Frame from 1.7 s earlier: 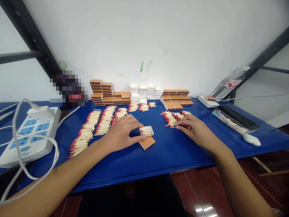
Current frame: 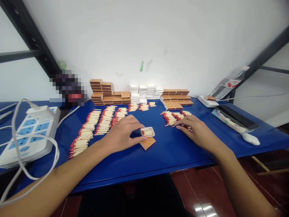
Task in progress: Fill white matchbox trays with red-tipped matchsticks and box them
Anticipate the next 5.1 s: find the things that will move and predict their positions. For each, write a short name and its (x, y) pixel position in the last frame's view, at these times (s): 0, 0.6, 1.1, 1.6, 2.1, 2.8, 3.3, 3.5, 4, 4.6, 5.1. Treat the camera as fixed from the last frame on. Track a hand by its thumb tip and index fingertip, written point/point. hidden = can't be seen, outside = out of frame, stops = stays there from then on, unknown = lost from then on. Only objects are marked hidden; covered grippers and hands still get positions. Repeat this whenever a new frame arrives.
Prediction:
red-tipped matchstick: (173, 126) (171, 126) (150, 130) hidden hidden hidden hidden hidden hidden hidden hidden
red-tipped matchstick: hidden hidden hidden (169, 126) (174, 128) (171, 127) (149, 130) hidden hidden hidden hidden
right hand: (178, 126)/(174, 126) (176, 126)/(177, 129) (155, 130)/(156, 133) (175, 124)/(172, 126) (177, 127)/(179, 130) (174, 126)/(175, 129) (155, 129)/(154, 132) (174, 122)/(173, 124) (177, 124)/(173, 124) (177, 124)/(178, 128) (177, 126)/(178, 128)

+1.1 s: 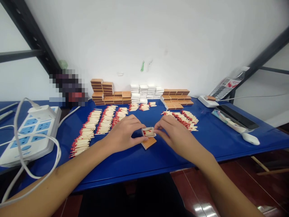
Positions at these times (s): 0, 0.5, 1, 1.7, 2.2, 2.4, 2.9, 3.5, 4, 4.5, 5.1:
red-tipped matchstick: hidden (170, 126) (174, 128) (171, 127) (150, 129) hidden hidden hidden hidden hidden hidden
red-tipped matchstick: hidden hidden hidden hidden hidden hidden hidden (174, 126) (175, 126) (154, 132) hidden
right hand: (156, 130)/(157, 133) (175, 124)/(172, 126) (177, 126)/(179, 130) (174, 126)/(175, 129) (156, 129)/(155, 132) (175, 122)/(173, 124) (178, 124)/(174, 123) (177, 124)/(179, 128) (177, 125)/(179, 128) (160, 130)/(161, 133) (177, 124)/(177, 125)

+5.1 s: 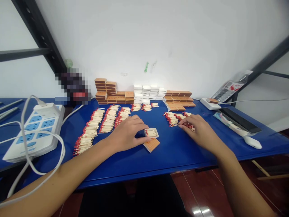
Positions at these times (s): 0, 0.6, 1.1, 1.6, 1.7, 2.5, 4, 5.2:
red-tipped matchstick: hidden (174, 127) (168, 129) (152, 134) hidden hidden hidden hidden
right hand: (180, 125)/(180, 126) (177, 126)/(176, 127) (171, 129)/(171, 131) (159, 136)/(157, 137) (160, 137)/(157, 138) (174, 123)/(172, 125) (176, 126)/(178, 128) (180, 124)/(177, 124)

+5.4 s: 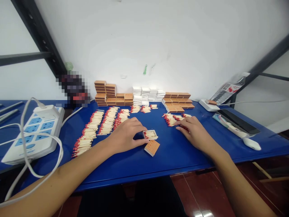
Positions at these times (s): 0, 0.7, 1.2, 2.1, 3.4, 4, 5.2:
red-tipped matchstick: hidden (176, 129) (175, 129) (150, 133) hidden hidden hidden
right hand: (177, 127)/(174, 126) (178, 128)/(180, 132) (177, 128)/(178, 129) (155, 132)/(154, 133) (175, 127)/(175, 130) (163, 127)/(161, 129) (174, 127)/(173, 128)

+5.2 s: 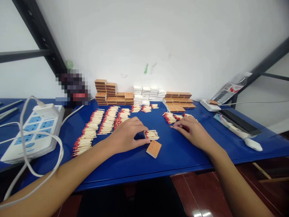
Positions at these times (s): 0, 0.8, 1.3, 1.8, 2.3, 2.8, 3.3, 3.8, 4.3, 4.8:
white matchbox tray: (151, 135) (151, 135) (151, 134) (151, 135) (151, 135) (151, 135) (151, 134) (151, 134) (149, 131) (141, 125)
red-tipped matchstick: (173, 127) (150, 133) hidden hidden hidden hidden hidden hidden hidden hidden
red-tipped matchstick: hidden hidden hidden (173, 125) (172, 126) (172, 125) (172, 125) (165, 126) (150, 128) hidden
left hand: (150, 142)/(149, 134) (151, 142)/(149, 135) (150, 141)/(149, 133) (150, 141)/(149, 134) (150, 141)/(149, 135) (151, 141)/(149, 134) (150, 141)/(149, 134) (150, 140)/(149, 133) (148, 136)/(146, 129) (141, 130)/(139, 124)
right hand: (175, 126)/(174, 128) (154, 131)/(153, 135) (176, 123)/(174, 123) (174, 124)/(173, 125) (174, 124)/(175, 127) (173, 124)/(174, 125) (173, 124)/(173, 125) (167, 125)/(167, 128) (154, 128)/(153, 131) (146, 120)/(149, 123)

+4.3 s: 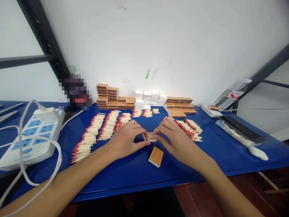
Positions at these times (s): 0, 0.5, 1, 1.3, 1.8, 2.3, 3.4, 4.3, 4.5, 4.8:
white matchbox tray: (150, 137) (143, 131) stops
brown matchbox sleeve: (156, 157) (156, 157) (156, 157) (156, 157) (156, 157) (156, 157) (156, 157) (156, 157) (156, 157) (152, 132)
left hand: (150, 143)/(147, 136) (142, 136)/(141, 129) (140, 135)/(141, 130) (139, 134)/(139, 129) (139, 134)/(139, 129) (139, 135)/(139, 129) (138, 135)/(137, 133) (140, 134)/(139, 130) (139, 134)/(138, 131) (139, 134)/(139, 126)
right hand: (155, 135)/(155, 138) (148, 126)/(150, 129) (145, 130)/(147, 133) (147, 129)/(148, 131) (147, 129)/(146, 131) (147, 130)/(145, 133) (146, 129)/(147, 131) (148, 134)/(146, 133) (163, 163)/(149, 148) (153, 139)/(152, 131)

